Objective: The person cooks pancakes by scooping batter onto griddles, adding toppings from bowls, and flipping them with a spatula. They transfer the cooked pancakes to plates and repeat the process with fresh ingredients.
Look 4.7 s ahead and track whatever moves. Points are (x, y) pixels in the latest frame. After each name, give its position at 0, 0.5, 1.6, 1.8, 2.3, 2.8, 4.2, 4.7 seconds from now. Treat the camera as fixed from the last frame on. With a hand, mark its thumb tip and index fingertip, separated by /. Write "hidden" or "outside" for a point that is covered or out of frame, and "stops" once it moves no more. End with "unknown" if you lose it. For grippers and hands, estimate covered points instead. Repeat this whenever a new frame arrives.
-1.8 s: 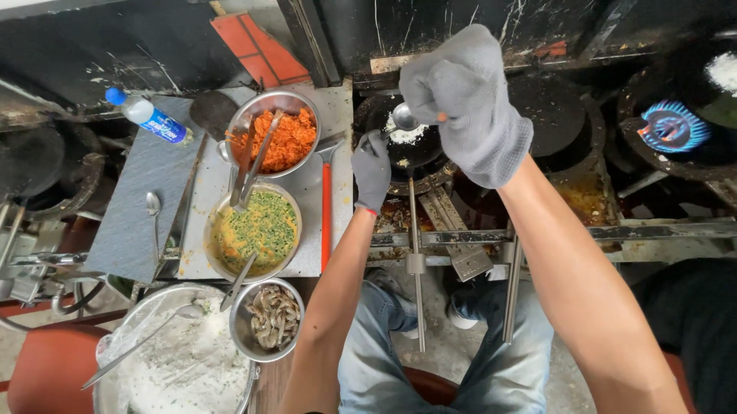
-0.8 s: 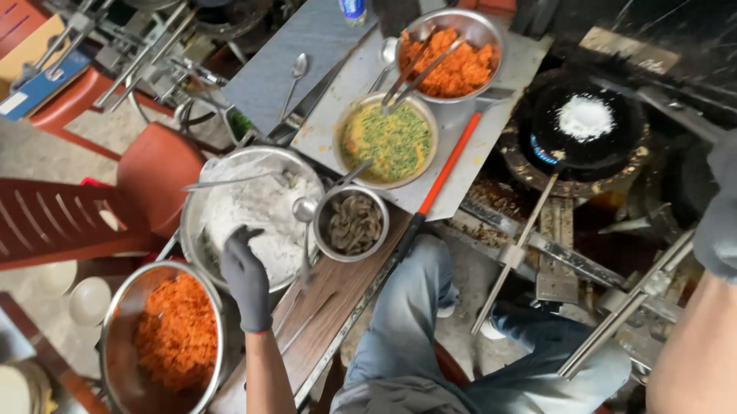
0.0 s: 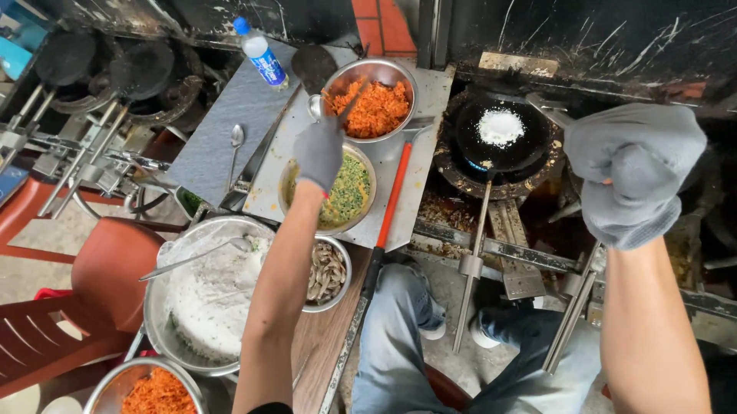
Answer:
metal tongs: (342, 109) (364, 109) (421, 127) (469, 136) (481, 130) (473, 130) (379, 126) (379, 126)
black hinged griddle press with long handles: (499, 136) (501, 134) (513, 125) (518, 124) (529, 121) (525, 119) (509, 122) (511, 121)
left hand: (338, 130)/(331, 131) (353, 127)/(353, 129) (403, 154)/(402, 139) (454, 161)/(452, 149) (466, 159)/(459, 146) (455, 163)/(448, 149) (469, 346)/(469, 334) (471, 314)/(467, 301)
right hand: (591, 162)/(612, 175) (611, 139)/(611, 179) (628, 97)/(639, 138) (613, 87)/(623, 127) (590, 78)/(617, 113) (602, 95)/(604, 129) (465, 275)/(467, 274) (452, 281)/(458, 265)

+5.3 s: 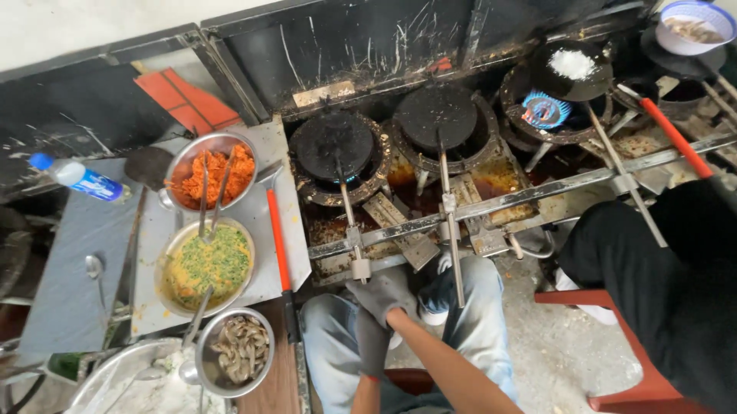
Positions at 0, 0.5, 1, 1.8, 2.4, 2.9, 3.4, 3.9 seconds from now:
black hinged griddle press with long handles: (334, 146) (341, 158) (318, 167) (321, 148) (330, 147) (334, 147) (325, 148) (328, 148)
orange-handled spatula: (279, 244) (279, 244) (279, 244) (279, 244) (279, 244) (279, 244) (279, 244) (288, 263)
left hand: (388, 309)/(377, 298) (387, 327)/(379, 314) (365, 322)/(370, 314) (367, 320)/(369, 309) (388, 313)/(381, 304) (386, 314)/(376, 300) (290, 308)/(263, 296) (307, 336)/(298, 332)
right hand: (346, 283)/(354, 291) (400, 299)/(398, 284) (610, 335)/(608, 331) (351, 270)/(346, 280) (361, 285)/(372, 289) (364, 291)/(370, 292) (355, 286)/(357, 293) (357, 281)/(358, 294)

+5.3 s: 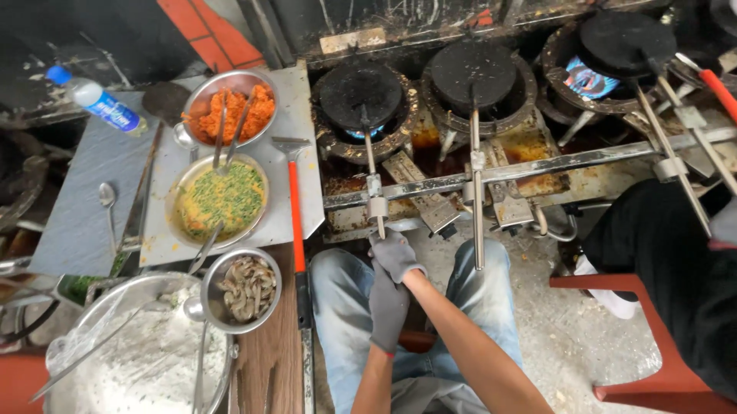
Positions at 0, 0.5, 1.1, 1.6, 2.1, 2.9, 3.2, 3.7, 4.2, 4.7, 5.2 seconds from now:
right hand: (375, 249)/(377, 243) (379, 250)/(380, 242) (378, 249)/(375, 241) (378, 248)/(376, 245) (374, 238)/(371, 245) (370, 233)/(370, 242) (372, 233)/(372, 241) (371, 232)/(372, 243) (370, 233)/(370, 244) (364, 231)/(365, 245) (365, 240)/(364, 243)

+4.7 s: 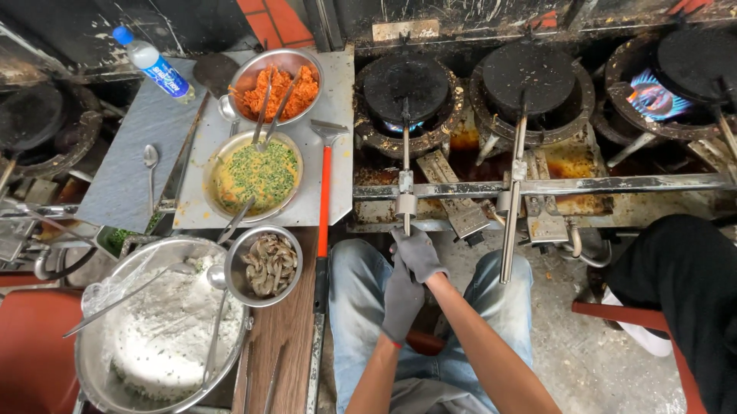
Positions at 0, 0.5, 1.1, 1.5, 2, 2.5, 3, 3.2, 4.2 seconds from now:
left hand: (417, 273)/(401, 247) (419, 271)/(401, 251) (421, 269)/(402, 248) (414, 267)/(403, 248) (416, 267)/(407, 252) (418, 256)/(412, 263) (418, 282)/(417, 282) (423, 268)/(405, 258) (327, 279)/(307, 264)
right hand: (396, 230)/(394, 245) (394, 239)/(392, 243) (394, 231)/(396, 246) (392, 223)/(395, 229) (394, 200)/(392, 207) (407, 208)/(396, 194) (393, 224)/(395, 241) (396, 231)/(401, 238) (391, 297)/(398, 290)

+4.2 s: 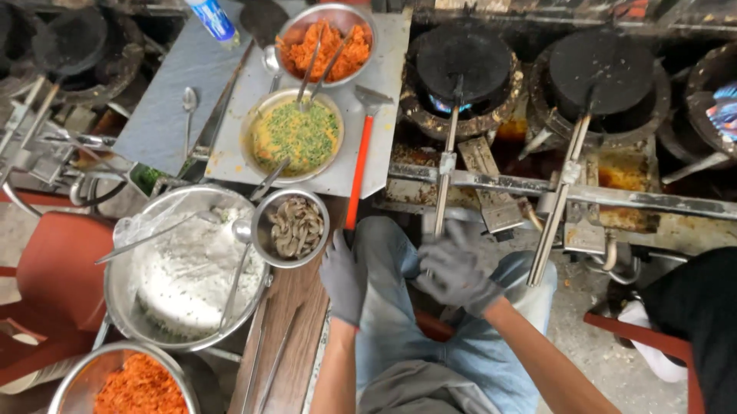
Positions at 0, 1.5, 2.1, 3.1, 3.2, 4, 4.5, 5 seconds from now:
black hinged griddle press with long handles: (463, 66) (485, 75) (488, 58) (486, 65) (485, 71) (482, 74) (486, 74) (464, 80)
orange-handled spatula: (360, 173) (448, 117) (446, 126) (439, 158) (441, 167) (434, 159) (358, 158) (358, 158)
small steel egg ladle: (269, 179) (269, 179) (269, 179) (269, 179) (269, 179) (269, 179) (269, 179) (295, 181)
left hand: (354, 249)/(336, 231) (426, 150)/(424, 145) (423, 168)/(434, 171) (420, 230)/(409, 206) (422, 235)/(412, 211) (419, 227)/(407, 203) (307, 230)/(281, 231) (297, 187)/(293, 172)
right hand: (420, 274)/(427, 269) (523, 20)/(527, 46) outside/(536, 23) outside outside outside/(554, 3) (590, 32)/(578, 85) (601, 25)/(566, 72)

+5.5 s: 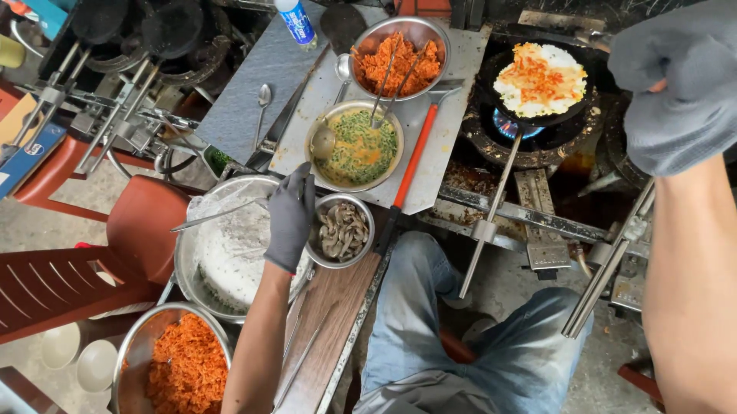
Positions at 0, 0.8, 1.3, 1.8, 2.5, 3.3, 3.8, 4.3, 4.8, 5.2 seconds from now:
black hinged griddle press with long handles: (540, 89) (545, 86) (549, 90) (544, 89) (581, 57) (666, 28) (679, 28) (674, 25) (674, 23) (677, 8)
small steel egg ladle: (313, 163) (297, 179) (310, 174) (331, 176) (376, 139) (534, 47) (515, 59) (532, 65) (540, 53) (547, 51)
left hand: (312, 179)/(307, 163) (269, 178)/(288, 178) (278, 179)/(296, 175) (289, 182)/(306, 179) (336, 138)/(357, 137) (528, 42)/(529, 50) (516, 71)/(515, 63) (522, 52)/(526, 65) (535, 46)/(536, 58) (540, 49)/(545, 57)
right hand: (692, 54)/(651, 101) (695, 54)/(661, 102) (690, 51)/(667, 99) (684, 53)/(668, 99) (731, 9)/(714, 64) outside outside outside outside outside

